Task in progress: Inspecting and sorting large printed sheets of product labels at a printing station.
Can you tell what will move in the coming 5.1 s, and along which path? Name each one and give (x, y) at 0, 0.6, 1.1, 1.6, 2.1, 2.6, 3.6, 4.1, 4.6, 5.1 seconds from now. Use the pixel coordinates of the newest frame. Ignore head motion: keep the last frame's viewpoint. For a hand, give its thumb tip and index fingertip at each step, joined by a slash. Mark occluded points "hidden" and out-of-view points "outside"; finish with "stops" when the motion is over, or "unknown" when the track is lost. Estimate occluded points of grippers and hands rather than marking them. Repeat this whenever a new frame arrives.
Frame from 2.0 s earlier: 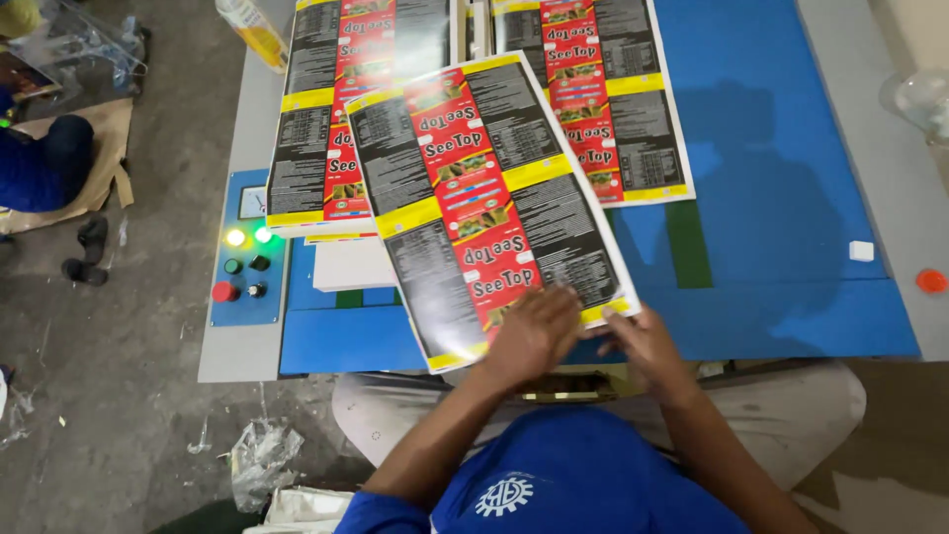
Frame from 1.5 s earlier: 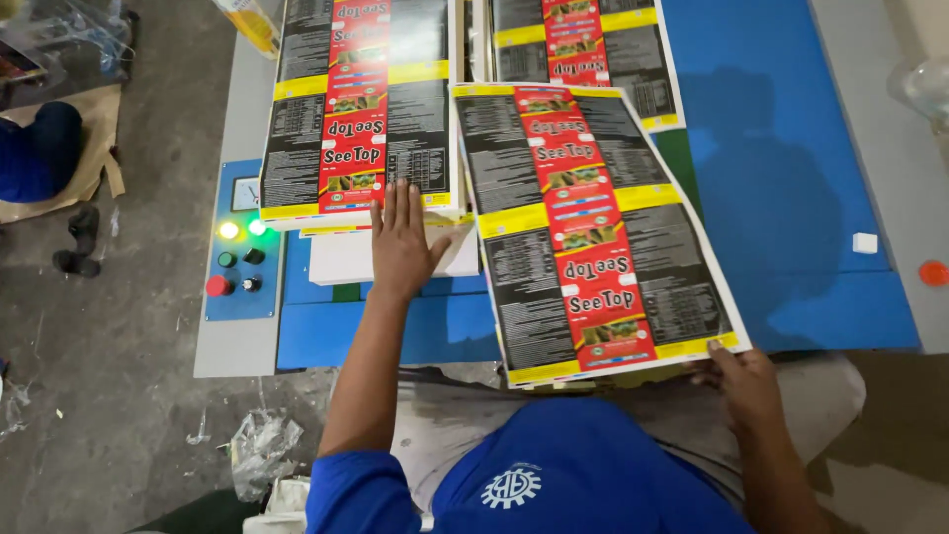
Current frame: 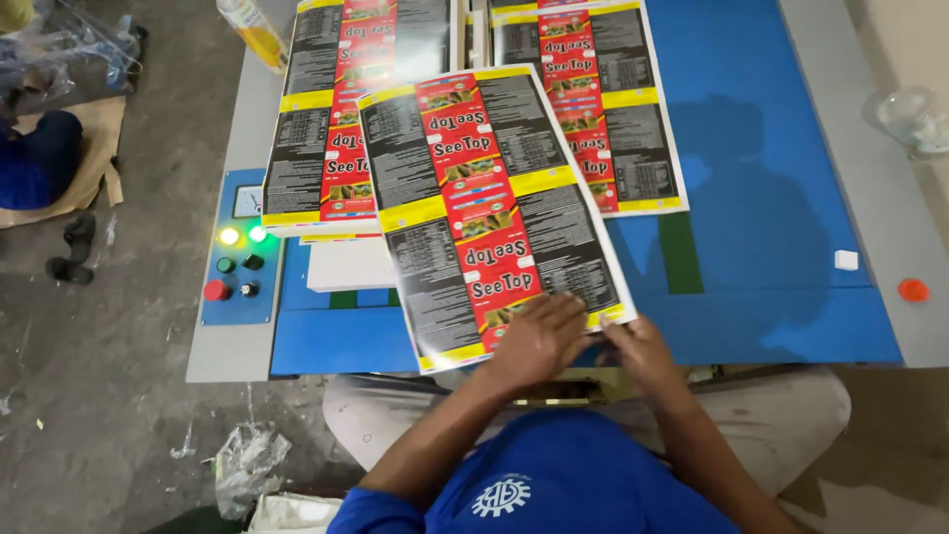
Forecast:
printed See Top label sheet: (482, 203) (608, 210) (585, 203) (583, 130) (583, 130) (583, 130) (583, 130) (583, 130) (583, 130) hidden
printed See Top label sheet: (357, 92) (357, 92) (381, 118) (397, 154) (485, 223) (608, 237) (585, 143) (573, 39) stops
printed See Top label sheet: hidden hidden hidden hidden (365, 99) (365, 99) (406, 168) (486, 230) (603, 229) (591, 210)
printed See Top label sheet: hidden hidden hidden hidden hidden hidden hidden (367, 87) (367, 87) (395, 127)
left hand: (585, 343)/(583, 318) (435, 234)/(400, 195) (416, 229)/(416, 231) (456, 271)/(454, 260) (577, 354)/(578, 331) (454, 236)/(410, 194) (460, 283)/(456, 279) (583, 346)/(584, 327) (440, 219)/(407, 182) (437, 237)/(434, 237)
right hand: (603, 322)/(593, 314) (729, 355)/(723, 345) (699, 342)/(693, 336) (668, 277)/(667, 259) (606, 329)/(594, 322) (722, 368)/(712, 361) (671, 246)/(665, 237) (609, 327)/(606, 308) (726, 351)/(719, 343) (693, 333)/(687, 328)

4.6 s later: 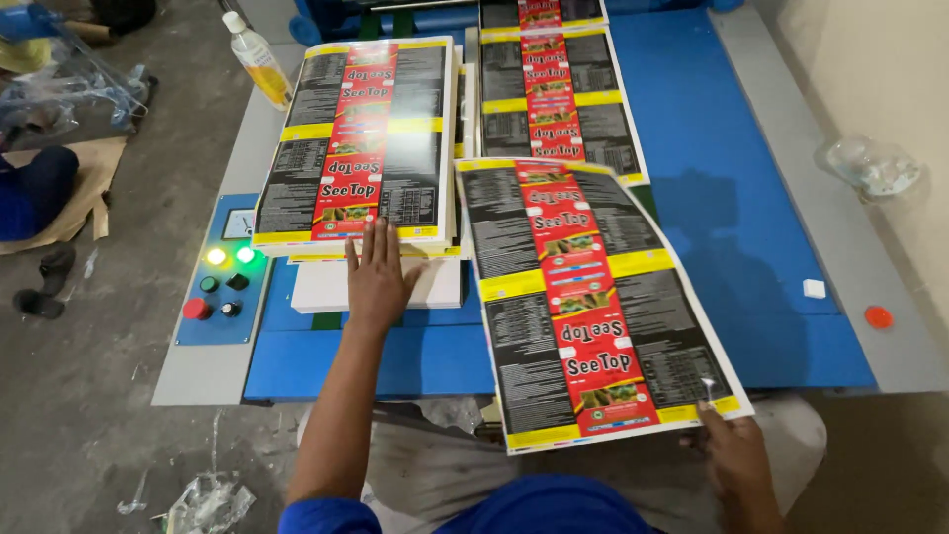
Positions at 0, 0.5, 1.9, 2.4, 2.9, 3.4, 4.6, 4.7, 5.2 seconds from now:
printed See Top label sheet: (578, 277) (567, 259) (537, 145) (537, 145) (537, 145) (537, 145) hidden hidden hidden
printed See Top label sheet: (360, 129) (380, 172) (571, 292) (576, 293) (553, 223) (535, 110) stops
printed See Top label sheet: hidden hidden (356, 138) (368, 170) (375, 204) (414, 243) (568, 261) (566, 246) (541, 106)
printed See Top label sheet: hidden hidden hidden hidden hidden (355, 122) (366, 162) (373, 179) (413, 254)
left hand: (419, 262)/(389, 225) (415, 279)/(413, 280) (421, 262)/(385, 224) (391, 267)/(392, 268) (402, 318)/(402, 308) (496, 362)/(496, 347) (406, 259)/(404, 264) (415, 279)/(413, 283) (518, 375)/(517, 359)
right hand: (700, 404)/(693, 395) (667, 385)/(662, 380) (706, 406)/(701, 400) (692, 411)/(688, 398) (641, 308)/(638, 300) (573, 352)/(569, 329) (656, 380)/(644, 378) (653, 355)/(645, 352) (600, 367)/(592, 349)

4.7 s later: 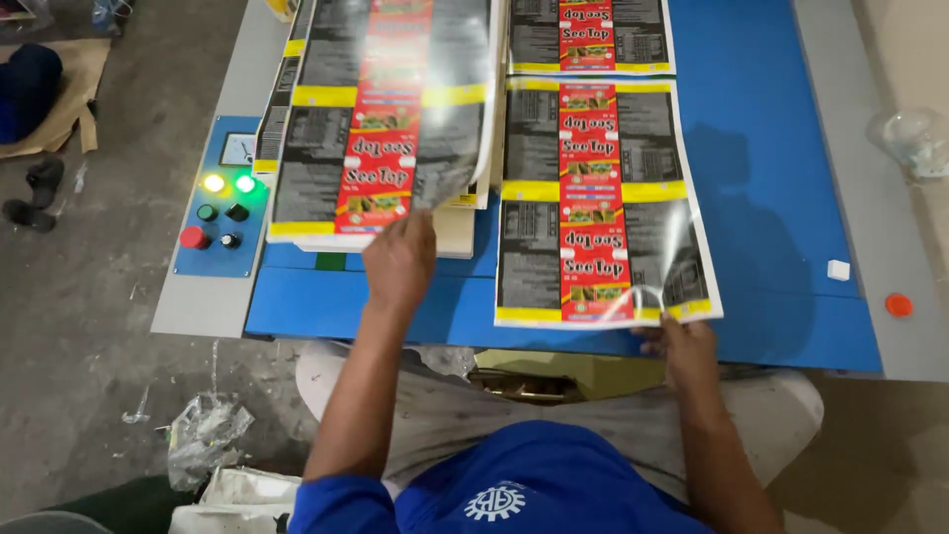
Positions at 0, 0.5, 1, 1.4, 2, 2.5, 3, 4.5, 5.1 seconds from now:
printed See Top label sheet: (592, 193) (585, 21) (585, 21) (585, 21) (585, 21) (585, 21) hidden hidden hidden
printed See Top label sheet: (387, 99) (437, 184) (537, 230) (611, 241) (592, 200) (593, 124) stops
printed See Top label sheet: hidden (368, 48) (368, 48) (368, 48) (384, 103) (422, 171) (502, 212) (582, 143) outside
printed See Top label sheet: hidden hidden hidden hidden hidden (367, 48) (367, 48) (363, 56) (368, 73)
left hand: (426, 220)/(423, 224) (529, 325)/(528, 310) (490, 246)/(488, 220) (439, 207)/(416, 165) (424, 229)/(421, 232) (506, 313)/(506, 298) (535, 291)/(538, 278) (406, 192)/(410, 194) (459, 232)/(458, 224)
right hand: (665, 314)/(656, 311) (610, 323)/(603, 304) (662, 339)/(650, 339) (714, 374)/(703, 367) (675, 313)/(662, 311) (633, 316)/(632, 296) (634, 337)/(619, 339) (661, 253)/(653, 248) (611, 268)/(608, 254)

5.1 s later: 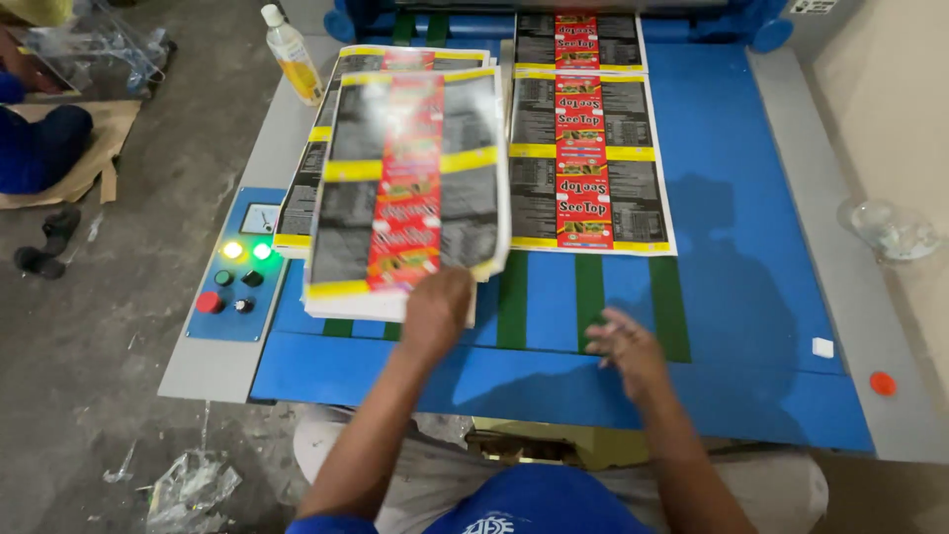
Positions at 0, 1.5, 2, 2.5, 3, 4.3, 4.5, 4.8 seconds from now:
printed See Top label sheet: (411, 171) (580, 204) (581, 148) (581, 148) (581, 148) hidden hidden hidden
printed See Top label sheet: hidden (386, 146) (487, 239) (593, 266) (582, 260) (581, 110) stops
printed See Top label sheet: hidden hidden (384, 134) (384, 134) (388, 136) (582, 262) (599, 288) (594, 287)
left hand: (466, 291)/(466, 283) (420, 254)/(420, 257) (578, 390)/(563, 380) (449, 275)/(423, 236) (421, 248)/(420, 251) (443, 278)/(419, 237) (426, 269)/(415, 244) (420, 243)/(416, 247)
right hand: (609, 328)/(606, 313) (655, 314)/(653, 305) (591, 369)/(579, 361) (719, 410)/(713, 397) (684, 382)/(678, 373) (700, 413)/(692, 406) (715, 438)/(706, 429) (698, 432)/(689, 428)

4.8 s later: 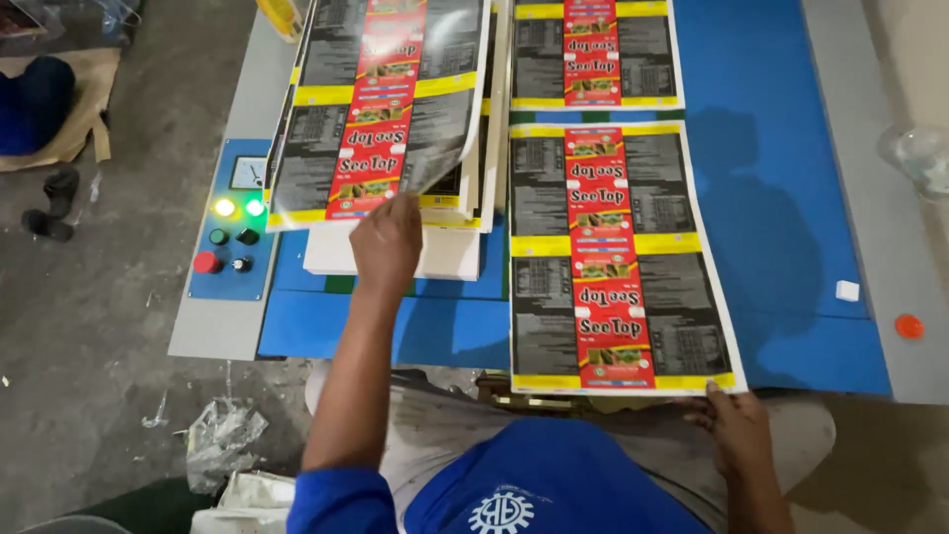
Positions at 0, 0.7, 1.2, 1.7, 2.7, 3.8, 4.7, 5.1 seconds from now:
printed See Top label sheet: (602, 246) (586, 138) (586, 138) (586, 138) (586, 138) hidden hidden hidden
printed See Top label sheet: (383, 95) (430, 173) (529, 230) (608, 267) (551, 46) stops
printed See Top label sheet: hidden (369, 105) (369, 105) (369, 105) (378, 110) (628, 251) (596, 154) (535, 171)
printed See Top label sheet: hidden hidden hidden hidden hidden (378, 129) (408, 148) (465, 253)
left hand: (415, 203)/(411, 208) (509, 305)/(508, 295) (502, 273)/(498, 259) (434, 220)/(419, 199) (367, 207)/(365, 191) (423, 250)/(425, 230) (444, 268)/(445, 251) (595, 371)/(590, 342)
right hand: (710, 385)/(701, 380) (649, 314)/(653, 293) (676, 341)/(667, 341) (738, 409)/(735, 396) (671, 298)/(684, 281) (762, 389)/(756, 382) (680, 280)/(687, 264) (613, 340)/(602, 332)

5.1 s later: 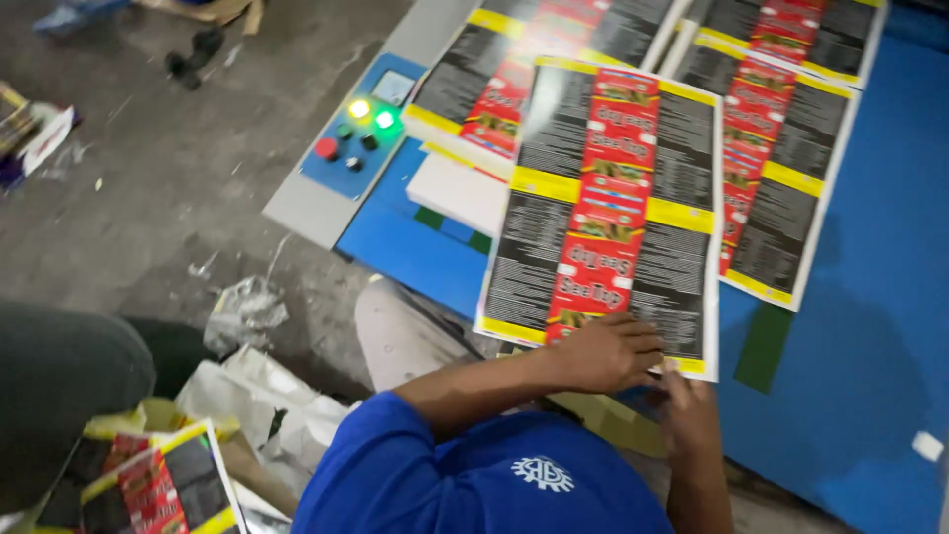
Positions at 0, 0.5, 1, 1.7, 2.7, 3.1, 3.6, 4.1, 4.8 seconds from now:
printed See Top label sheet: (614, 203) (674, 288) (692, 252) (783, 70) (783, 70) (783, 70) (783, 70) (783, 70) hidden
printed See Top label sheet: (531, 44) (531, 44) (528, 52) (558, 69) (717, 283) (710, 256) (733, 183) stops
printed See Top label sheet: hidden hidden hidden hidden (541, 68) (546, 63) (549, 65) (605, 181) (716, 302)
printed See Top label sheet: hidden hidden hidden hidden hidden hidden hidden (501, 104) (551, 95)
left hand: (648, 379)/(654, 351) (558, 211)/(540, 155) (516, 148)/(507, 153) (523, 180)/(533, 166) (530, 205)/(530, 170) (518, 185)/(513, 189) (503, 151)/(507, 151) (627, 356)/(623, 344) (526, 237)/(533, 210)
right hand: (666, 364)/(656, 354) (753, 432)/(753, 415) (731, 432)/(730, 425) (745, 365)/(759, 354) (768, 475)/(759, 478) (729, 420)/(721, 416) (747, 366)/(753, 352) (667, 340)/(651, 340) (760, 459)/(750, 455)

